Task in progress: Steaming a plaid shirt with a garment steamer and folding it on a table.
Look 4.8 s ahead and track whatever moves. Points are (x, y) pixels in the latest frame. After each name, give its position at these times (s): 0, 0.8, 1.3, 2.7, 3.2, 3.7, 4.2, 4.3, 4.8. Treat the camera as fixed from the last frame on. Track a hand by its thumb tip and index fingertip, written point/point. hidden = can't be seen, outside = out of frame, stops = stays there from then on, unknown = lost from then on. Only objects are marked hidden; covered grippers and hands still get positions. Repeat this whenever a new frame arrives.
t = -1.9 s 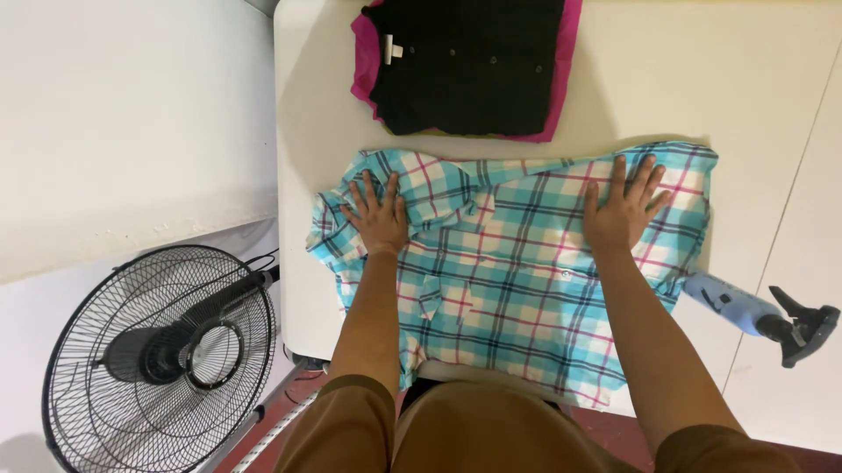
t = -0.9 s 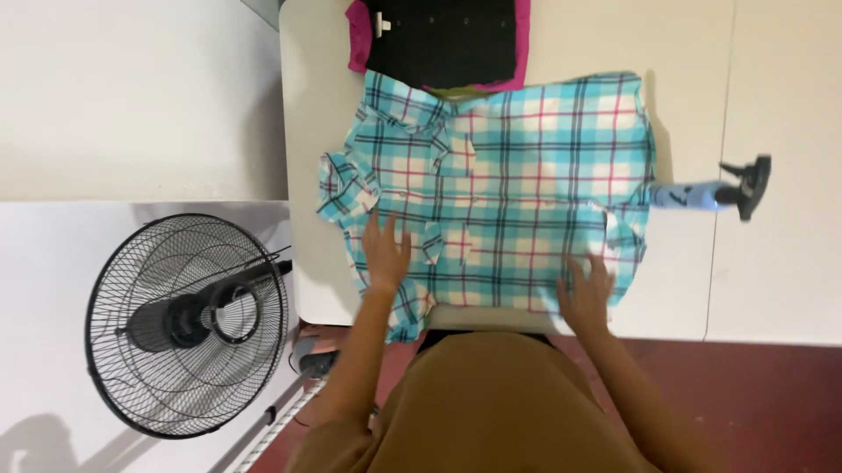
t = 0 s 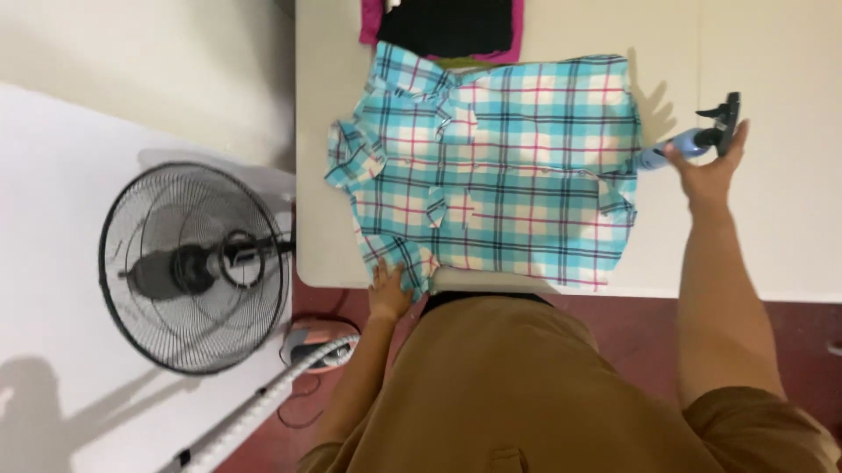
turquoise plaid shirt: (489, 168) (489, 168) (489, 168) (489, 168) (489, 168) (489, 168) (489, 168) (501, 161) (504, 224)
blue spray bottle with black trigger: (689, 143) (578, 243) (563, 246) (640, 272) (578, 251) (716, 199) (724, 198) stops
left hand: (413, 289)/(401, 261) (411, 289)/(403, 255) (408, 289)/(403, 255) (413, 288)/(402, 255) (416, 288)/(401, 256) (404, 286)/(401, 258) (403, 278)/(403, 268) (405, 276)/(404, 272) (386, 343)/(383, 308)
right hand: (668, 150)/(744, 120) (547, 233)/(576, 176) (524, 241)/(577, 173) (610, 248)/(667, 215) (543, 247)/(565, 203) (712, 192)/(750, 183) (640, 239)/(669, 229) (587, 285)/(603, 254) (662, 276)/(660, 262)

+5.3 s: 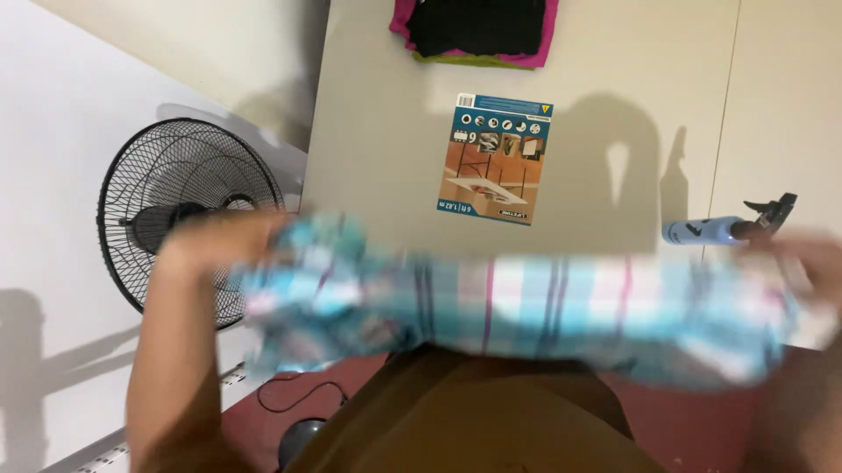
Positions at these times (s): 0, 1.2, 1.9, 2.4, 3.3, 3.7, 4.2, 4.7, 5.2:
turquoise plaid shirt: (513, 305) (495, 191) stops
blue spray bottle with black trigger: (721, 230) (721, 230) (529, 254) (519, 238) (558, 305) (616, 334) (570, 248) (719, 233) (720, 232)
left hand: (297, 262)/(314, 213) (411, 284)/(393, 251) (398, 285)/(396, 249) (397, 285)/(396, 249) (400, 287)/(396, 250) (400, 288)/(395, 250) (399, 289)/(394, 252) (395, 285)/(379, 255) (394, 286)/(379, 283)
right hand: (771, 234)/(770, 226) (700, 242)/(787, 244) (504, 239)/(566, 180) (490, 225)/(542, 170) (522, 299)/(552, 236) (580, 303)/(634, 261) (537, 225)/(586, 173) (716, 210)/(772, 199) (668, 247)/(750, 255)

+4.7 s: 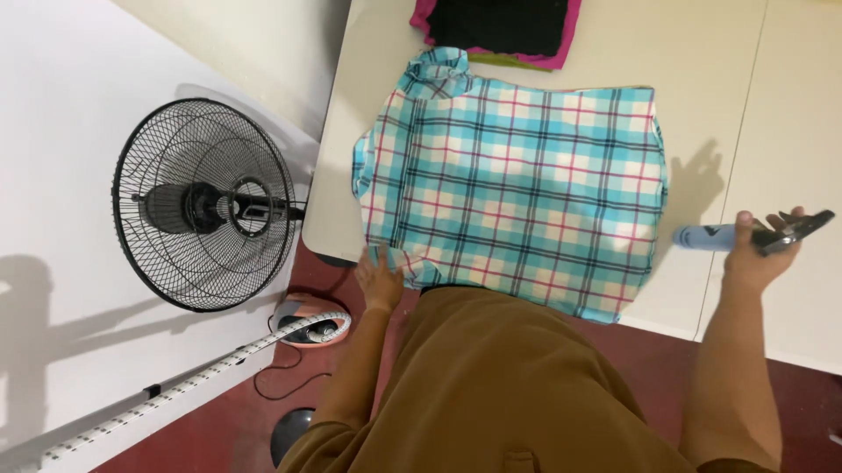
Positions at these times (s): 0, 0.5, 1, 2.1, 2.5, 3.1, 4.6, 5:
turquoise plaid shirt: (510, 188) (511, 189) (513, 185) (511, 157) (516, 151) (534, 124) (504, 171) (505, 168)
left hand: (401, 275)/(388, 244) (400, 276)/(385, 272) (394, 269)/(393, 270) (387, 192)/(367, 183) (368, 174)/(360, 170) (337, 75)/(328, 62) (361, 217)/(364, 202) (396, 187)/(395, 179)
right hand: (735, 219)/(794, 210) (682, 254)/(766, 267) (590, 313)/(591, 297) (624, 214)/(653, 210) (646, 195)/(658, 191) (767, 108)/(788, 83) (639, 241)/(636, 215) (603, 187)/(600, 167)

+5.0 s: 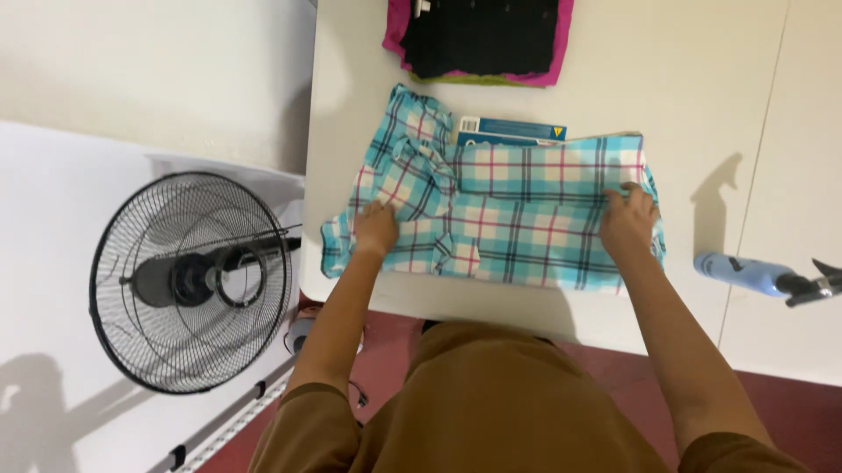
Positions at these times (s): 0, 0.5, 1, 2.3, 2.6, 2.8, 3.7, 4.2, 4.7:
turquoise plaid shirt: (500, 210) (499, 211) (496, 212) (500, 227) (499, 233) (500, 233) (502, 230) (504, 218) (504, 222)
left hand: (389, 222)/(387, 213) (402, 152)/(408, 139) (380, 249)/(392, 240) (379, 194)/(370, 180) (385, 236)/(375, 226) (384, 237)/(373, 228) (375, 193)/(371, 178) (394, 177)/(390, 158) (448, 197)/(416, 174)
right hand: (609, 213)/(604, 191) (446, 193)/(447, 166) (443, 244)/(441, 241) (656, 215)/(645, 200) (631, 249)/(622, 241) (628, 256)/(619, 243) (628, 219)/(638, 201) (609, 195)/(623, 191) (481, 207)/(490, 182)

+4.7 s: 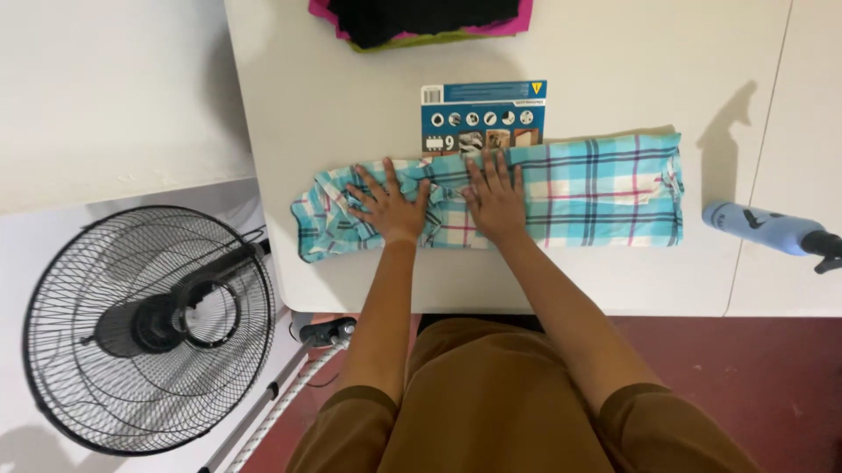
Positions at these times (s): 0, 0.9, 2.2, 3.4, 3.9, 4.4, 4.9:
turquoise plaid shirt: (493, 200) (498, 192) (534, 186) (459, 213) (455, 214) (460, 218) (461, 219)
left hand: (427, 181)/(386, 159) (413, 191)/(372, 160) (437, 233)/(428, 204) (393, 217)/(395, 215) (381, 227)/(374, 230) (364, 226)/(370, 233) (403, 209)/(377, 179)
right hand: (466, 188)/(472, 157) (625, 176)/(671, 155) (704, 161)/(728, 148) (509, 261)/(500, 249) (535, 237)/(541, 211) (538, 211)/(549, 194) (525, 164)/(524, 146)

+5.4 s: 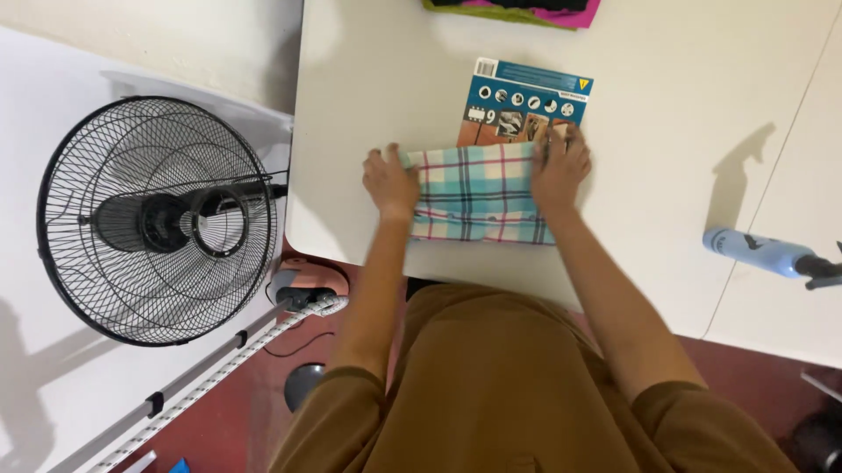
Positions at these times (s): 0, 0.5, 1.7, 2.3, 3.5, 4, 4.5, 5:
turquoise plaid shirt: (476, 194) (475, 196) (479, 192) (488, 219) (503, 232) (495, 232) (503, 237) (496, 238)
left hand: (426, 173)/(405, 154) (483, 202)/(462, 164) (402, 233)/(420, 210) (409, 248)/(420, 237) (442, 222)/(426, 200) (429, 251)/(423, 249) (437, 188)/(445, 179) (427, 215)/(425, 208)
right hand: (538, 152)/(552, 136) (500, 189)/(505, 161) (553, 247)/(552, 225) (566, 264)/(564, 254) (581, 229)/(603, 211) (571, 249)/(585, 247) (566, 198)/(564, 187) (556, 202)/(561, 202)

